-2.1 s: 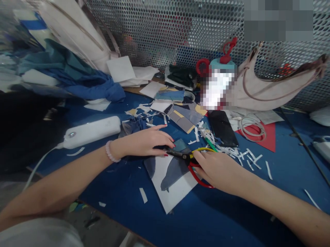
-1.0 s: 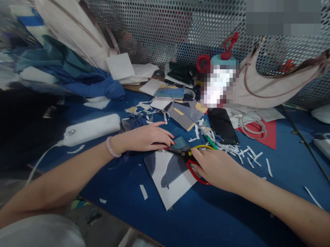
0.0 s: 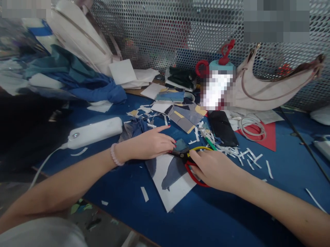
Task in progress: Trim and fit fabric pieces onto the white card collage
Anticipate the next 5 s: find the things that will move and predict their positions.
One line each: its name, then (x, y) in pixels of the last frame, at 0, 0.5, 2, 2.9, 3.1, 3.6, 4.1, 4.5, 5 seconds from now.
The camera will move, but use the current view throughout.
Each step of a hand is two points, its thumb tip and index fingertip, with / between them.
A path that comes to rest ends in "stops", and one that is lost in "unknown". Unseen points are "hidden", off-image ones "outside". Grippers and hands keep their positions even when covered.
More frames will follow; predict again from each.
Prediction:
scissors with red and yellow handles: (188, 156) (189, 158) (189, 162) (188, 160) (187, 161) (185, 161) (181, 158) (193, 152) (206, 153)
white card collage with gray and teal fabric: (172, 174) (172, 173) (173, 172) (173, 172) (173, 172) (172, 171) (172, 172) (177, 169) (178, 170)
left hand: (171, 149)/(171, 152) (171, 150)/(171, 153) (170, 152)/(173, 152) (171, 151)/(173, 152) (171, 151)/(173, 152) (169, 149)/(173, 150) (170, 148)/(173, 150) (161, 125)/(161, 127) (174, 154)/(178, 147)
right hand: (193, 164)/(194, 163) (192, 165)/(193, 163) (194, 165)/(195, 161) (192, 164)/(193, 160) (191, 164)/(192, 160) (185, 164)/(189, 159) (183, 161)/(186, 157) (196, 155)/(198, 148) (209, 156)/(205, 148)

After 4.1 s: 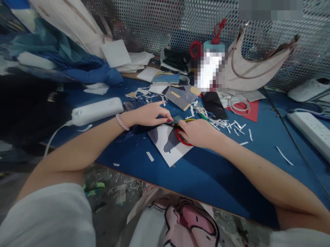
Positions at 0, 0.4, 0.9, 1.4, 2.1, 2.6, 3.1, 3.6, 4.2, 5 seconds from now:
scissors with red and yellow handles: (179, 126) (189, 121) (199, 123) (201, 121) (203, 119) (200, 118) (204, 119) stops
white card collage with gray and teal fabric: (171, 141) (176, 139) (177, 140) (177, 139) (178, 141) (177, 141) (176, 141) stops
left hand: (169, 120)/(171, 123) (160, 100)/(159, 104) (173, 125)/(175, 121) (173, 125)/(172, 126) (178, 125)/(175, 128) (177, 123)/(175, 127) (173, 120)/(175, 121) (173, 121)/(174, 124) (172, 123)/(172, 128) (174, 122)/(173, 128)
right hand: (180, 130)/(182, 129) (192, 125)/(193, 121) (203, 126)/(199, 122) (205, 124)/(202, 120) (207, 121)/(205, 118) (201, 122)/(202, 117) (183, 125)/(180, 127) (181, 123)/(175, 128) (182, 126)/(175, 129) (182, 127)/(175, 131)

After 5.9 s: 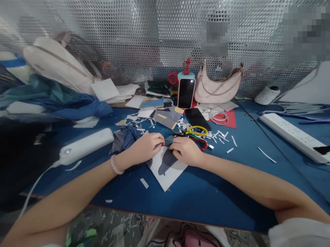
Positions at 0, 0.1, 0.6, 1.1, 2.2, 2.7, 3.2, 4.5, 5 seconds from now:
scissors with red and yellow handles: (190, 135) (190, 135) (190, 135) (190, 135) (190, 135) (190, 135) (190, 135) (191, 133) (190, 122)
white card collage with gray and teal fabric: (167, 163) (167, 163) (167, 162) (167, 163) (173, 182) (173, 182) (173, 182) (168, 142) (144, 100)
left hand: (162, 143)/(163, 147) (163, 144)/(164, 147) (161, 141)/(163, 146) (162, 143)/(162, 147) (161, 150)/(163, 150) (162, 152)/(164, 150) (161, 156)/(163, 152) (153, 137)/(153, 133) (145, 118)/(146, 113)
right hand: (173, 148)/(169, 153) (172, 148)/(170, 154) (173, 148)/(169, 152) (169, 143)/(168, 148) (165, 162)/(165, 167) (165, 162)/(165, 166) (163, 160)/(163, 166) (191, 139)/(188, 133) (194, 127)/(190, 124)

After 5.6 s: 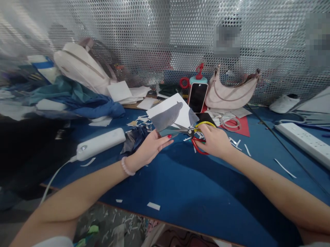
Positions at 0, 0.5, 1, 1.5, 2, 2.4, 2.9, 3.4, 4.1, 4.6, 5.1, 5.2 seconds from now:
scissors with red and yellow handles: (195, 133) (194, 136) (193, 136) (193, 135) (192, 137) (192, 136) (192, 136) (191, 140) (189, 146) (187, 148) (182, 155) (182, 155)
white card collage with gray and teal fabric: (172, 116) (172, 117) (172, 120) (171, 117) (171, 118) (171, 118) (171, 117) (167, 131) (170, 136) (169, 137) (164, 143) (164, 143)
left hand: (174, 136)/(172, 125) (179, 142)/(178, 132) (179, 143)/(176, 132) (176, 141)/(170, 136) (179, 143)/(174, 135) (179, 142)/(178, 133) (176, 141)/(174, 133) (174, 158)/(167, 169) (167, 145)/(167, 148) (166, 145)/(164, 150) (162, 155)/(161, 156) (162, 154)/(161, 156)
right hand: (193, 137)/(195, 132) (191, 138)/(193, 135) (192, 139)/(193, 137) (192, 139)/(194, 134) (190, 139)/(193, 137) (191, 139)/(193, 136) (191, 140)/(194, 136) (192, 144)/(192, 138) (192, 150)/(191, 145) (189, 152)/(190, 149) (186, 159)/(186, 157) (186, 159)/(186, 157)

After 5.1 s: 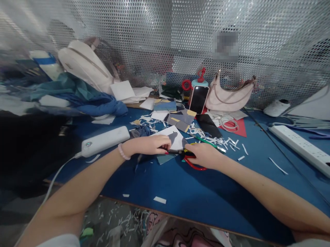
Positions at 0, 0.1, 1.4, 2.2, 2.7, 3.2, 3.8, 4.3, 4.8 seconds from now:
scissors with red and yellow handles: (186, 152) (186, 152) (182, 152) (180, 153) (179, 152) (178, 151) (176, 150) (183, 146) (196, 158)
left hand: (167, 152)/(166, 152) (167, 151)/(166, 152) (170, 149)/(165, 151) (170, 149)/(165, 151) (171, 149)/(165, 150) (170, 148)/(165, 150) (169, 149)/(164, 150) (167, 138)/(166, 140) (174, 151)/(177, 142)
right hand: (189, 157)/(189, 155) (189, 156)/(189, 155) (183, 154)/(184, 150) (181, 153)/(182, 149) (178, 153)/(181, 147) (177, 152)/(179, 146) (176, 151)/(176, 144) (183, 148)/(183, 142) (196, 160)/(199, 155)

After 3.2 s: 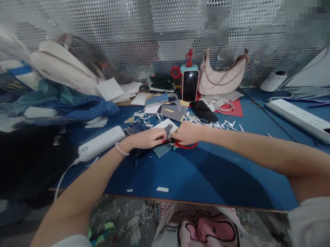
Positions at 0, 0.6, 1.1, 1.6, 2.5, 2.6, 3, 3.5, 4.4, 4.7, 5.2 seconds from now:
scissors with red and yellow handles: (176, 142) (174, 141) (180, 136) (195, 146) (198, 146) (205, 139) (244, 108) stops
white card collage with gray and teal fabric: (165, 134) (165, 134) (165, 135) (166, 134) (167, 133) (167, 133) (167, 134) (164, 132) (171, 144) (173, 145) (175, 144)
slim green craft tool: (204, 128) (204, 128) (204, 128) (204, 128) (204, 128) (204, 128) (204, 128) (204, 128) (216, 137) (206, 141) (187, 147)
left hand: (165, 140)/(161, 143) (165, 141)/(160, 142) (162, 131)/(161, 133) (170, 142)/(173, 133) (167, 132)/(169, 125) (166, 131)/(167, 123) (166, 130)/(166, 122) (162, 122)/(160, 114) (169, 131)/(169, 117) (166, 157)/(177, 134) (166, 157)/(177, 135)
right hand: (174, 143)/(176, 137) (172, 142)/(173, 136) (179, 138)/(180, 132) (194, 148)/(197, 143) (198, 147)/(201, 142) (204, 141)/(206, 136) (236, 107)/(243, 111) (219, 116)/(217, 117) (205, 128)/(203, 133) (196, 150)/(198, 148) (186, 158)/(201, 153)

